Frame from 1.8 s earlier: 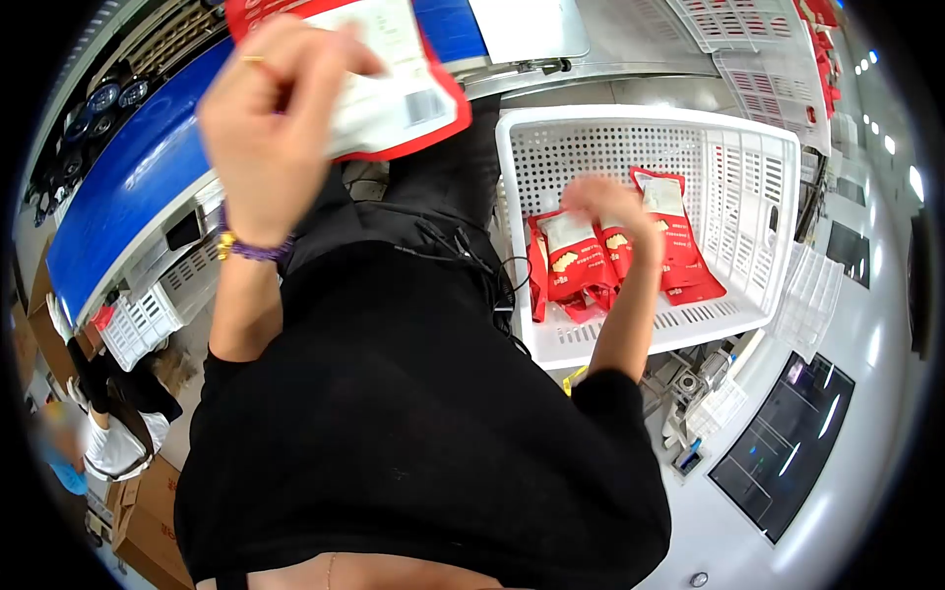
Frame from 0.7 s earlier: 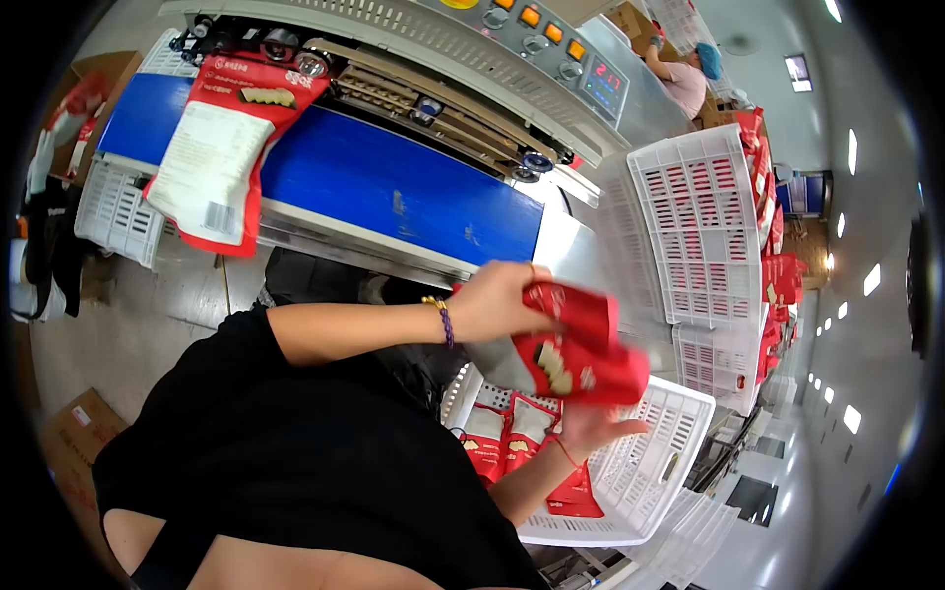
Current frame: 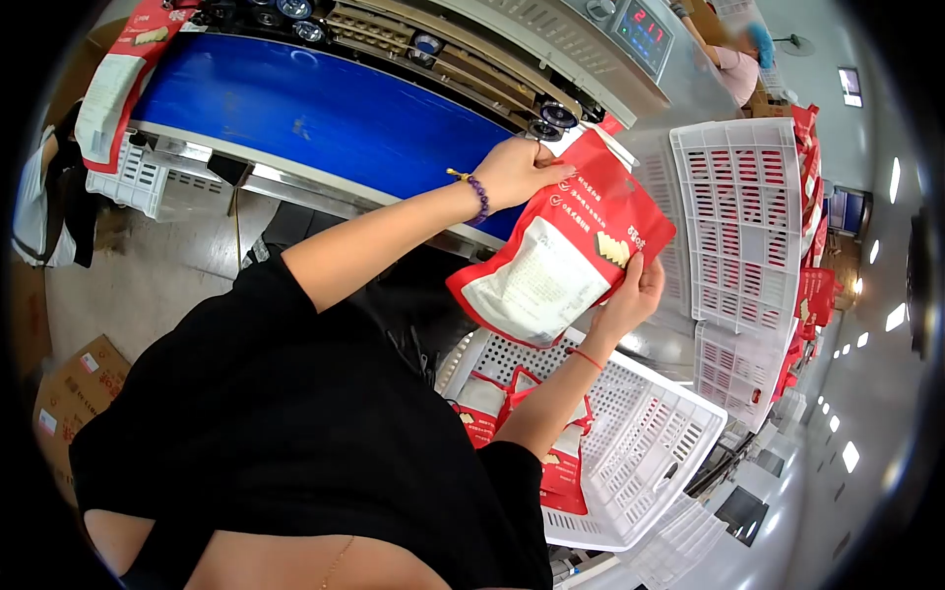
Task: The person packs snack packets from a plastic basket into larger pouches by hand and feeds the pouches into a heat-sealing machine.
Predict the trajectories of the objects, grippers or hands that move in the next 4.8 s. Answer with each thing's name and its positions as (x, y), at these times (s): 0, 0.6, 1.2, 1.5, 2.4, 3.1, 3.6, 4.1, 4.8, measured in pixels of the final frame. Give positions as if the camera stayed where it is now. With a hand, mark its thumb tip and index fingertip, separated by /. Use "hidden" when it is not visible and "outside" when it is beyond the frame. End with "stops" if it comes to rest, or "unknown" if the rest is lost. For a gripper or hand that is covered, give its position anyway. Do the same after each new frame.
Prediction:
red snack pouch: (565, 243) (514, 209) (80, 108) (80, 108) (80, 108) (80, 108) hidden hidden hidden
red snack pouch: (526, 389) (531, 382) (533, 379) (546, 399) (563, 294) (564, 228) (243, 78) stops
red snack pouch: hidden hidden (531, 417) (531, 417) (531, 417) (531, 417) (531, 417) (527, 413) (552, 385)
left hand: (569, 169)/(547, 183) (492, 112)/(453, 129) (578, 337)/(565, 339) (568, 364)/(581, 353) (565, 243)/(530, 247) (544, 124)/(536, 139) (484, 184)/(467, 186) (550, 366)/(537, 365) (560, 356)/(575, 329)
right hand: (643, 252)/(647, 245) (601, 177)/(614, 182) (531, 410)/(540, 424) (565, 400)/(578, 411) (636, 312)/(637, 300) (644, 194)/(653, 206) (612, 327)/(583, 331) (513, 432)/(507, 439) (619, 439)/(663, 443)

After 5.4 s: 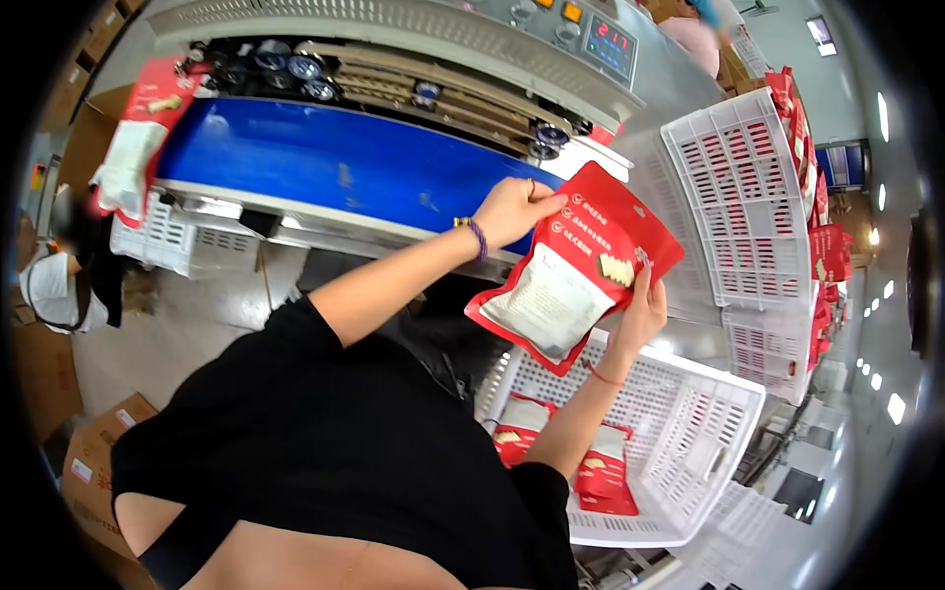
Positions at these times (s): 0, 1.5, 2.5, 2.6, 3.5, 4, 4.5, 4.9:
red snack pouch: (576, 268) (334, 229) (334, 229) (334, 229) (334, 229) hidden hidden hidden
red snack pouch: (520, 428) (519, 441) (648, 395) (664, 378) (660, 278) (443, 213) stops
red snack pouch: hidden hidden hidden hidden (582, 409) (582, 409) (552, 424) (676, 418)
left hand: (564, 196)/(558, 205) (548, 364)/(526, 356) (662, 361)/(664, 341) (666, 340)/(668, 315) (619, 196)/(616, 205) (533, 153)/(524, 157) (614, 340)/(622, 337) (638, 387)/(662, 368)
right hand: (646, 265)/(644, 260) (539, 430)/(532, 450) (694, 436)/(719, 434) (671, 426)/(725, 413) (691, 248)/(698, 262) (654, 251)/(651, 241) (555, 438)/(556, 427) (688, 405)/(683, 376)

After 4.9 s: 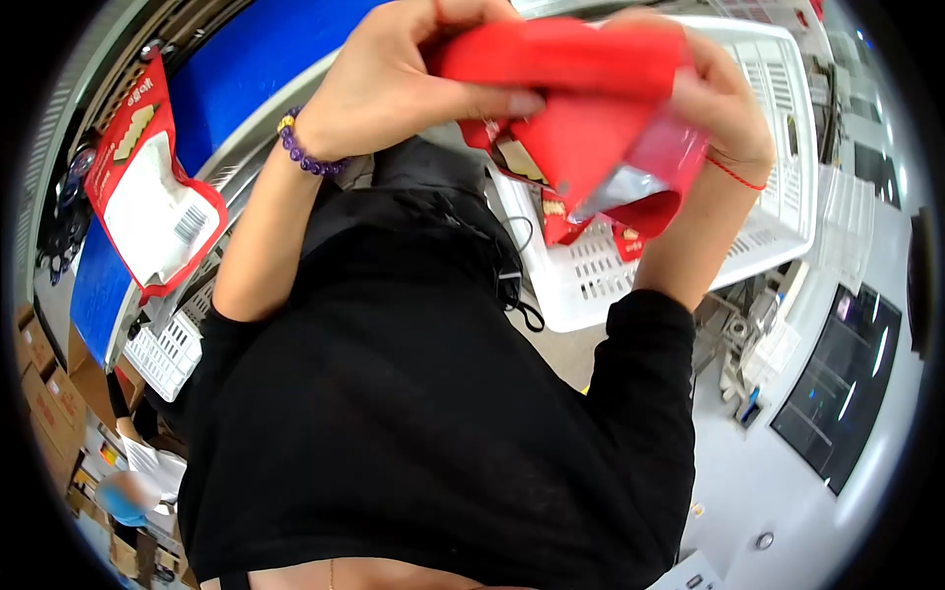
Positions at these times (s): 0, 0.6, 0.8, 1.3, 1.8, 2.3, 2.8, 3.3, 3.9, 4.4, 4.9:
red snack pouch: (576, 111) outside outside outside outside outside outside outside outside hidden hidden
red snack pouch: (651, 213) (651, 213) (651, 213) (651, 213) (650, 135) (680, 114) (690, 63) (648, 12) outside outside outside
left hand: (510, 101)/(528, 41) outside outside outside outside/(650, 4) (663, 48)/(663, 38) (665, 56)/(667, 27) (639, 5)/outside outside outside (697, 175)/(690, 176)
right hand: (652, 75)/(605, 33) outside outside outside (680, 131)/(681, 138) (689, 126)/(683, 124) (743, 77)/(727, 66) (673, 34)/(667, 25) outside outside (682, 177)/(682, 191)

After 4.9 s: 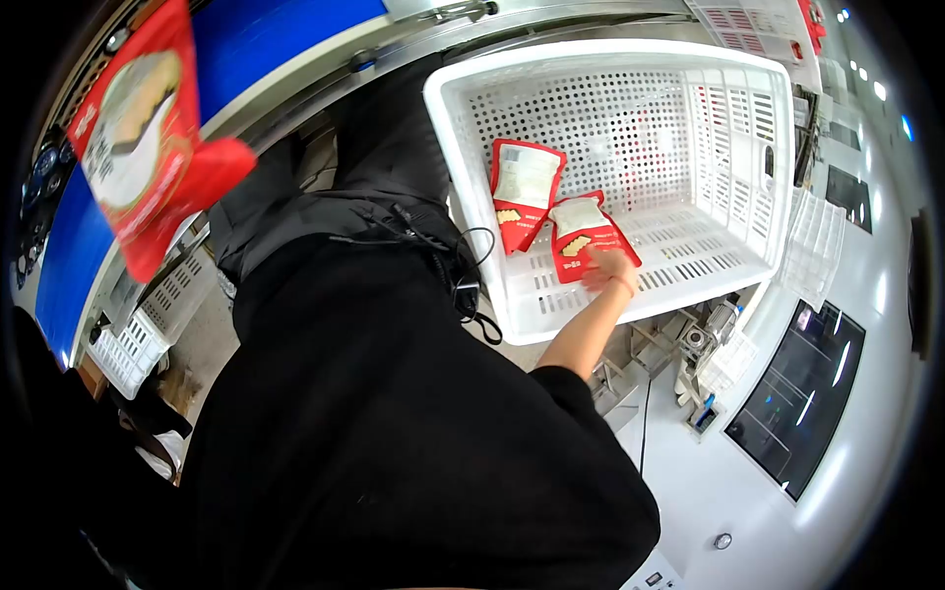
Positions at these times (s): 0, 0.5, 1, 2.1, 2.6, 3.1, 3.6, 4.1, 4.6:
red snack pouch: (588, 236) (590, 237) (579, 242) outside outside (71, 132) stops
red snack pouch: (523, 190) (523, 190) (523, 190) (523, 190) (523, 190) (523, 190) (546, 173) (560, 100) (432, 133)
left hand: (613, 232)/(605, 230) (646, 192)/(636, 192) unknown
right hand: (589, 236)/(590, 250) (616, 237)/(627, 230) (689, 198)/(696, 164) outside outside (542, 210)/(548, 206) (572, 173)/(560, 163) (671, 177)/(648, 183) (487, 139)/(496, 110)

